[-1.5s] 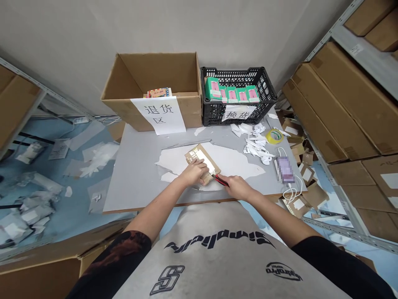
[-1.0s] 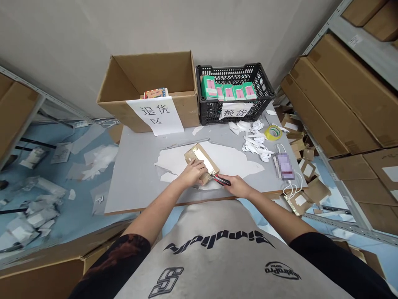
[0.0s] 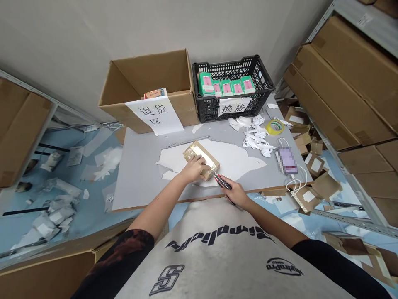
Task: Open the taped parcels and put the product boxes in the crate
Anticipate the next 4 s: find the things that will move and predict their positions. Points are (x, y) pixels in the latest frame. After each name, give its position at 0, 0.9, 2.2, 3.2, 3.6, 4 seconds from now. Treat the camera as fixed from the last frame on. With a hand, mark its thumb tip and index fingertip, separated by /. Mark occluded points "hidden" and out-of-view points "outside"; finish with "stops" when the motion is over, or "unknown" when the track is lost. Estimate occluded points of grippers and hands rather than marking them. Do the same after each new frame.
red and black utility knife: (223, 182) (227, 181) (232, 179) (226, 170) stops
left hand: (205, 180)/(209, 169) (210, 176)/(213, 164) (211, 175)/(210, 159) (210, 161)/(216, 156) (211, 159)/(214, 156) (206, 161)/(209, 159)
right hand: (222, 188)/(220, 175) (224, 184)/(224, 171) (231, 184)/(229, 170) (229, 176)/(223, 168) stops

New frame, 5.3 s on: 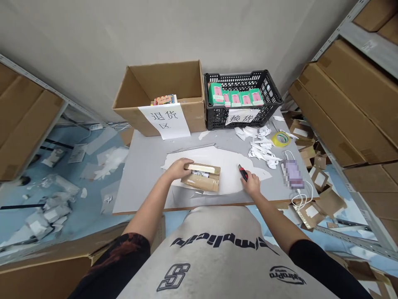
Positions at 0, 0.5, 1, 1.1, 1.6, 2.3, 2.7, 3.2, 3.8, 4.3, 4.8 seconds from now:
small taped cardboard parcel: (201, 177) (201, 177) (209, 173) (209, 174) (209, 168) (211, 176) (211, 174) (211, 173) (204, 175) (205, 175) (209, 174)
red and black utility knife: (244, 174) (238, 175) (238, 175) (238, 175) (238, 175) (238, 175) (239, 172) (235, 163) (194, 174) (194, 175) (212, 173)
left hand: (191, 171)/(195, 163) (189, 175)/(186, 165) (197, 178)/(190, 165) (197, 182)/(191, 168) (202, 183)/(195, 169) (204, 189)/(194, 175) (199, 178)/(194, 170) (197, 176)/(192, 165) (197, 181)/(197, 167) stops
right hand: (243, 179)/(246, 172) (215, 171)/(219, 165) (224, 176)/(228, 162) (224, 180)/(227, 167) (223, 176)/(227, 164) (229, 176)/(229, 175) (236, 174)/(234, 175) (237, 170)/(234, 167) (211, 177)/(200, 171) (211, 177)/(201, 172) (227, 174)/(216, 172)

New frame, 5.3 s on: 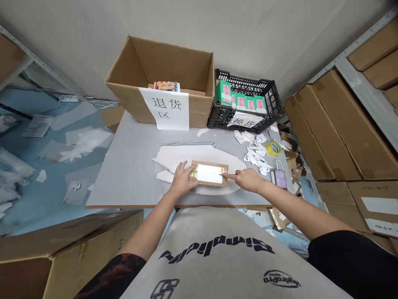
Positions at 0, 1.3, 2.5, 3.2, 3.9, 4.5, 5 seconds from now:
red and black utility knife: (231, 176) (239, 175) (246, 184) (241, 193) (240, 194) (240, 193) (242, 180)
left hand: (198, 180)/(199, 167) (218, 184)/(219, 174) (216, 188)/(221, 177) (216, 188)/(221, 177) (217, 187)/(221, 177) (220, 173)/(223, 168) (215, 170)/(220, 166)
right hand: (238, 179)/(225, 174) (241, 177)/(231, 172) (245, 185)/(237, 177) (240, 192)/(235, 181) (238, 192)/(234, 182) (238, 192)/(235, 181) (242, 178)/(243, 170)

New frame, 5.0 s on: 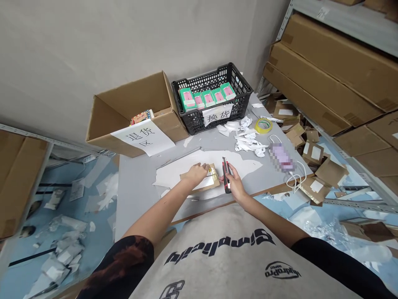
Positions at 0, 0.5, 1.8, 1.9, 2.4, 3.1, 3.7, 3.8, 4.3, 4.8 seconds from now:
small taped cardboard parcel: (200, 179) (199, 179) (200, 180) (200, 180) (200, 180) (200, 180) (197, 174) (197, 175) (193, 174) (194, 172)
red and black utility knife: (226, 175) (223, 177) (226, 183) (228, 185) (227, 184) (223, 178) (220, 175) (218, 175) (223, 180) (221, 184)
left hand: (203, 174)/(208, 168) (207, 176)/(210, 168) (210, 176)/(210, 171) (210, 176)/(210, 171) (210, 176)/(210, 171) (192, 181)/(187, 173) (197, 192)/(192, 175) (198, 193)/(200, 177) (203, 189)/(205, 177) (206, 185)/(207, 176)
right hand: (226, 173)/(229, 163) (222, 175)/(224, 166) (224, 183)/(222, 173) (224, 182)/(222, 172) (225, 183)/(222, 173) (219, 178)/(226, 166) (215, 181)/(221, 163) (213, 183)/(220, 164) (222, 184)/(220, 171) (221, 188)/(219, 176)

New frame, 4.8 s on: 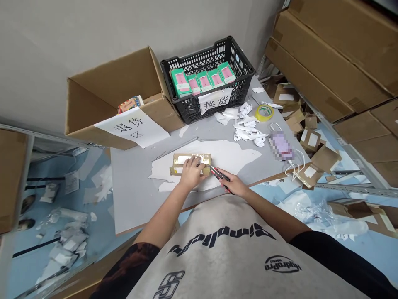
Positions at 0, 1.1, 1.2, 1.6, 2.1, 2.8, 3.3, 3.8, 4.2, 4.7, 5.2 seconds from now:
small taped cardboard parcel: (192, 165) (192, 165) (192, 165) (192, 165) (191, 165) (193, 166) (191, 168) (195, 168) (203, 167) (205, 168) (202, 167)
red and black utility knife: (221, 177) (225, 169) (225, 169) (223, 168) (222, 168) (232, 163) (223, 163) (204, 187) stops
left hand: (205, 178)/(205, 169) (204, 166)/(206, 161) (204, 166)/(206, 160) (204, 164)/(206, 159) (204, 164)/(206, 160) (201, 161)/(202, 157) (182, 172)/(168, 159) (183, 168)/(175, 161) (187, 172)/(186, 166) (195, 170)/(195, 160) (184, 162)/(188, 157)
right hand: (220, 180)/(218, 169) (219, 174)/(218, 163) (219, 174)/(218, 163) (219, 174)/(218, 163) (217, 174)/(216, 163) (230, 171)/(228, 159) (226, 166)/(228, 156) (204, 165)/(209, 153) (214, 158)/(221, 157) (223, 166)/(223, 159) (218, 166)/(207, 163)

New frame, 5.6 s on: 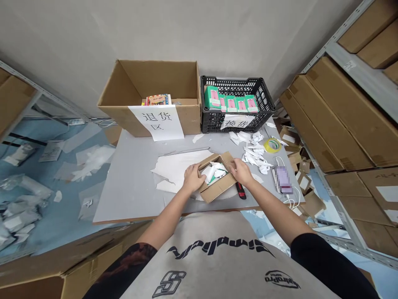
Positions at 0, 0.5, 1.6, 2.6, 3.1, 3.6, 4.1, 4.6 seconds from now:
small taped cardboard parcel: (216, 177) (210, 178) (209, 177) (209, 177) (211, 177) (213, 179) (213, 182) (207, 179)
crumpled white packing paper: (214, 171) (210, 173) (209, 168) (206, 167) (207, 168) (209, 170) (211, 171) (203, 170)
left hand: (203, 175)/(201, 164) (187, 185)/(194, 175) (204, 177)/(207, 174) (205, 187)/(205, 177) (205, 186)/(205, 177) (205, 187)/(207, 180) (210, 189)/(211, 173) (209, 192)/(207, 173)
right hand: (230, 166)/(230, 162) (227, 169)/(227, 166) (216, 177)/(211, 174) (216, 181)/(208, 172) (219, 172)/(215, 171) (222, 182)/(214, 171) (224, 185)/(217, 174) (215, 186)/(208, 175)

